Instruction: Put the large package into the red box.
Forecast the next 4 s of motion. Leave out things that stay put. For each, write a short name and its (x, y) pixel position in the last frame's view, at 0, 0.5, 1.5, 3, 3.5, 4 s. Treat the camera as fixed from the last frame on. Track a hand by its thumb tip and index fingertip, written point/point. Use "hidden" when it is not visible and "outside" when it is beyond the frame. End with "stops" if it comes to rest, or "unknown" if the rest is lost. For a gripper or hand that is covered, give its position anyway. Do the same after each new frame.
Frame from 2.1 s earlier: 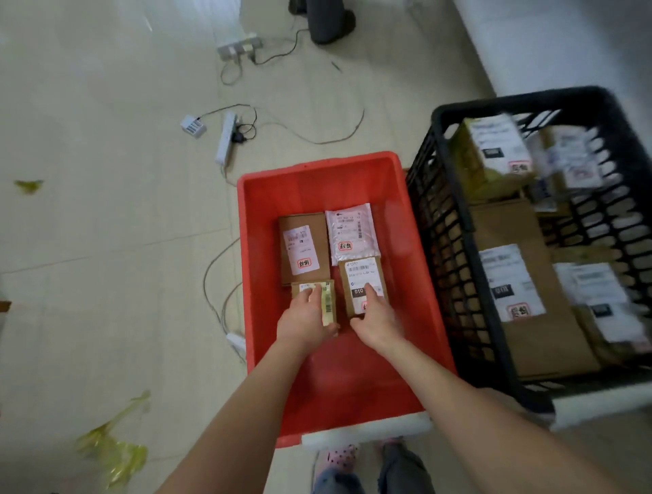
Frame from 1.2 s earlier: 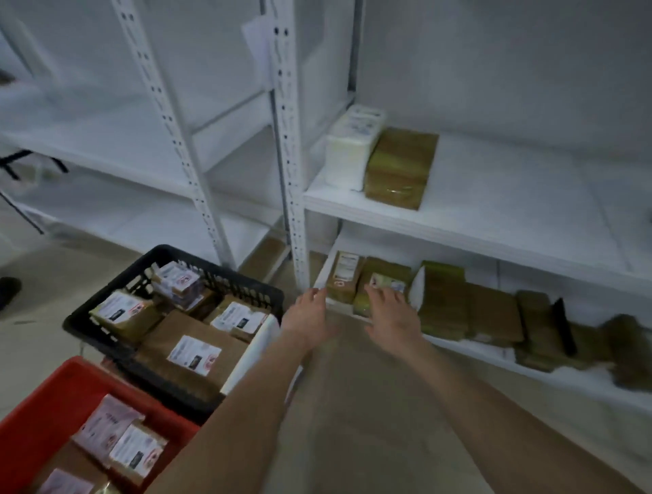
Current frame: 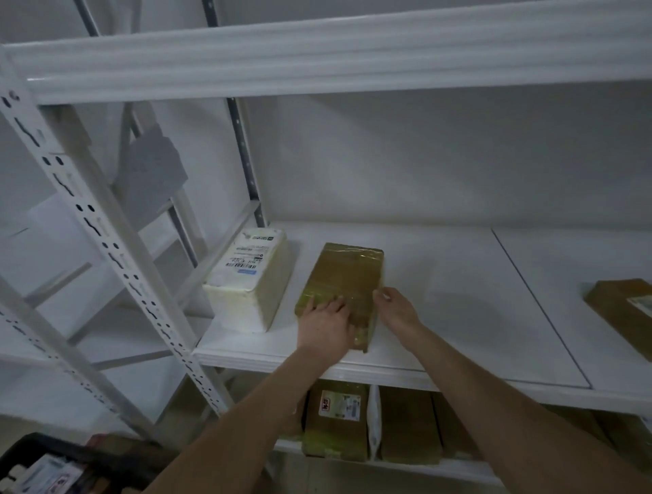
large brown package wrapped in yellow tape: (341, 290) (398, 305) (510, 276) (464, 317) (419, 297) (395, 303)
left hand: (351, 318)/(352, 304) (372, 293)/(352, 296) (449, 241)/(456, 264) (490, 341)/(448, 310) (374, 308)/(385, 284) (365, 305)/(363, 302)
right hand: (376, 289)/(382, 288) (413, 301)/(429, 299) (545, 291)/(532, 269) (506, 310)/(494, 318) (448, 307)/(448, 297) (411, 296)/(426, 283)

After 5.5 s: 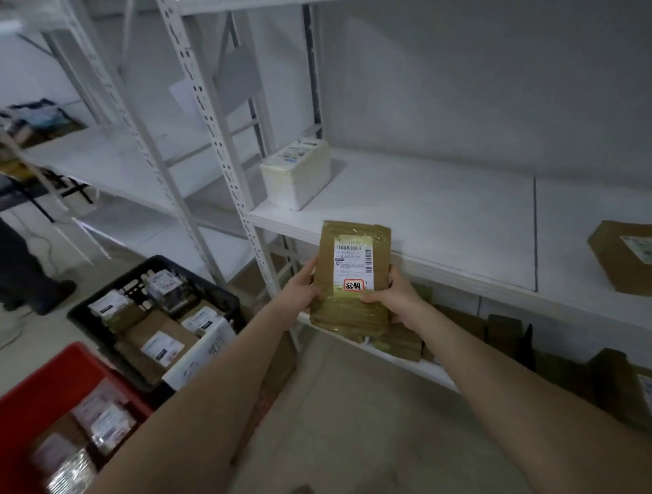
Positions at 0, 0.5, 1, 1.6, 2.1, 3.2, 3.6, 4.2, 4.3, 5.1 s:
large brown package wrapped in yellow tape: (352, 278) (231, 354) (42, 418) (47, 434) (59, 436) (83, 478) (87, 473) (89, 477) (89, 484) (88, 484)
left hand: (327, 298)/(330, 253) (208, 379)/(201, 339) (13, 460)/(3, 423) (25, 471)/(12, 452) (34, 464)/(29, 446) (46, 490)/outside (50, 490)/(51, 491) (55, 493)/outside outside (86, 491)/(75, 470)
right hand: (356, 297)/(374, 268) (241, 375)/(256, 335) (58, 427)/(79, 392) (65, 435)/(85, 408) (72, 450)/(85, 428) (97, 456)/(117, 438) (103, 453)/(119, 435) (95, 462)/(121, 436) (103, 465)/(128, 435) (111, 465)/(99, 450)

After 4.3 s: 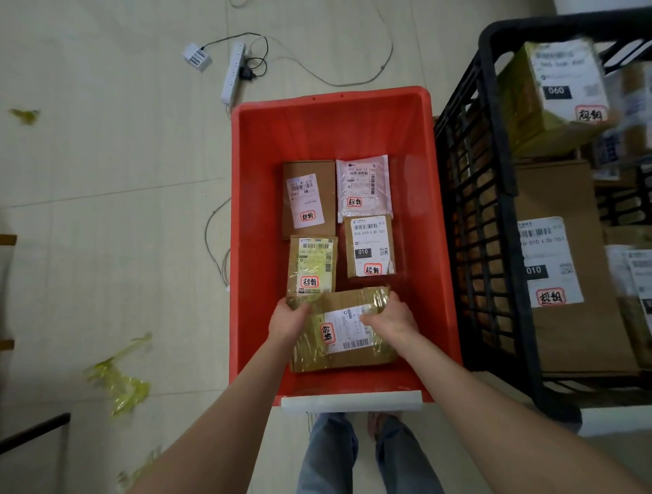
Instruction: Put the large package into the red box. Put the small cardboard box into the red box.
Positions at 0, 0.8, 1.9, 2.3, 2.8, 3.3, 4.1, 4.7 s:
large brown package wrapped in yellow tape: (342, 329) (342, 329) (348, 319) (335, 203) (336, 169) (335, 173) (335, 173) hidden
left hand: (312, 302)/(299, 300) (335, 329)/(334, 285) (300, 293)/(284, 281) (287, 189)/(271, 173) (315, 180)/(300, 165) (333, 211)/(316, 166) outside unknown
right hand: (360, 317)/(391, 292) (366, 323)/(360, 281) (379, 292)/(397, 267) (374, 187)/(397, 167) (355, 190)/(368, 163) (364, 210)/(381, 173) outside unknown

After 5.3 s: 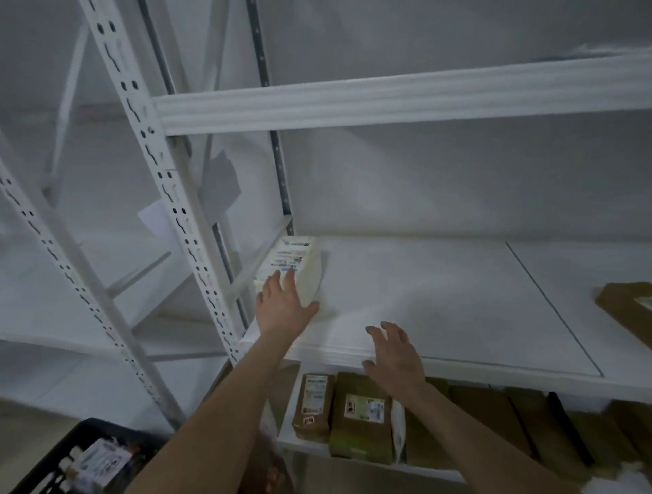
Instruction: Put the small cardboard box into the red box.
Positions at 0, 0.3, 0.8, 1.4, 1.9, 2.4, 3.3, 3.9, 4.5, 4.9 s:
left hand: (315, 298)/(287, 266) (320, 287)/(303, 265) (390, 305)/(386, 276) outside outside outside outside outside outside outside
right hand: (363, 355)/(367, 322) (349, 317)/(356, 289) (407, 309)/(420, 281) outside outside outside outside outside outside outside

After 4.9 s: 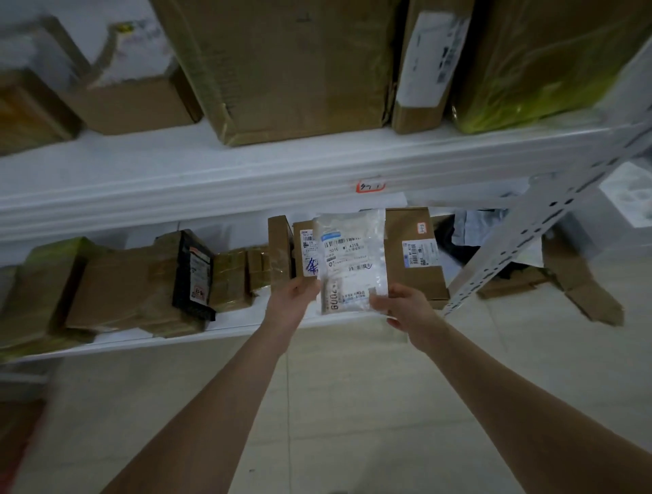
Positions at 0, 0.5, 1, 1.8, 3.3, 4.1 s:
flat cardboard box with 010 label: (280, 252) (280, 252) (280, 252) (284, 259) (293, 344) (271, 344)
small white plastic mailer: (351, 262) (379, 265) (376, 254) (380, 258) stops
left hand: (322, 282)/(317, 279) (323, 310)/(320, 291) (319, 295)/(313, 266) (288, 285)/(275, 284) (242, 330)/(215, 313) (242, 407)/(229, 360)
right hand: (367, 302)/(369, 297) (394, 288)/(394, 296) (387, 275)/(403, 249) (340, 299)/(326, 270) (309, 348)/(309, 317) (295, 360)/(298, 328)

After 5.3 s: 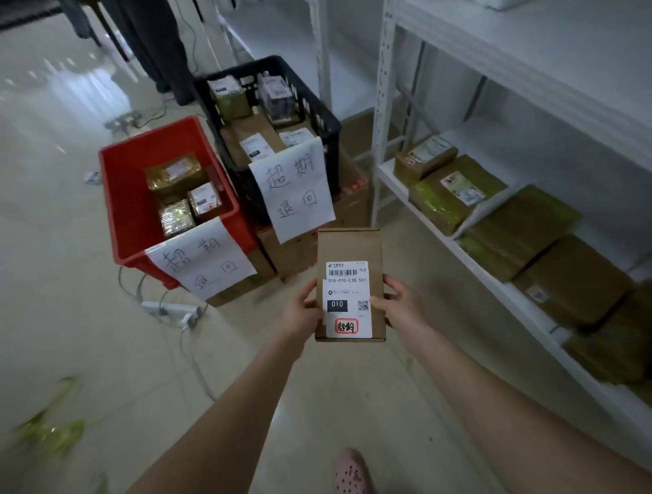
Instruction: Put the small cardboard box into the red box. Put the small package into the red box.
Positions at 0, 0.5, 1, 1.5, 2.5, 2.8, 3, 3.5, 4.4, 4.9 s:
flat cardboard box with 010 label: (349, 285) (224, 187) (158, 153) (143, 159) (192, 231) (193, 230) (193, 231) (187, 220) (160, 192) hidden
left hand: (321, 316)/(316, 279) (212, 214)/(205, 202) (142, 174)/(143, 179) (128, 177)/(122, 173) (178, 239)/(173, 248) (171, 241)/(171, 249) (168, 236)/(171, 243) (176, 236)/(165, 226) (255, 209)/(272, 181) (451, 334)/(487, 291)
right hand: (371, 301)/(379, 275) (250, 200)/(258, 182) (181, 164)/(196, 157) (174, 154)/(191, 133) (212, 224)/(229, 221) (210, 218)/(226, 216) (214, 219)/(222, 219) (195, 218)/(212, 203) (269, 214)/(299, 195) (474, 364)/(519, 353)

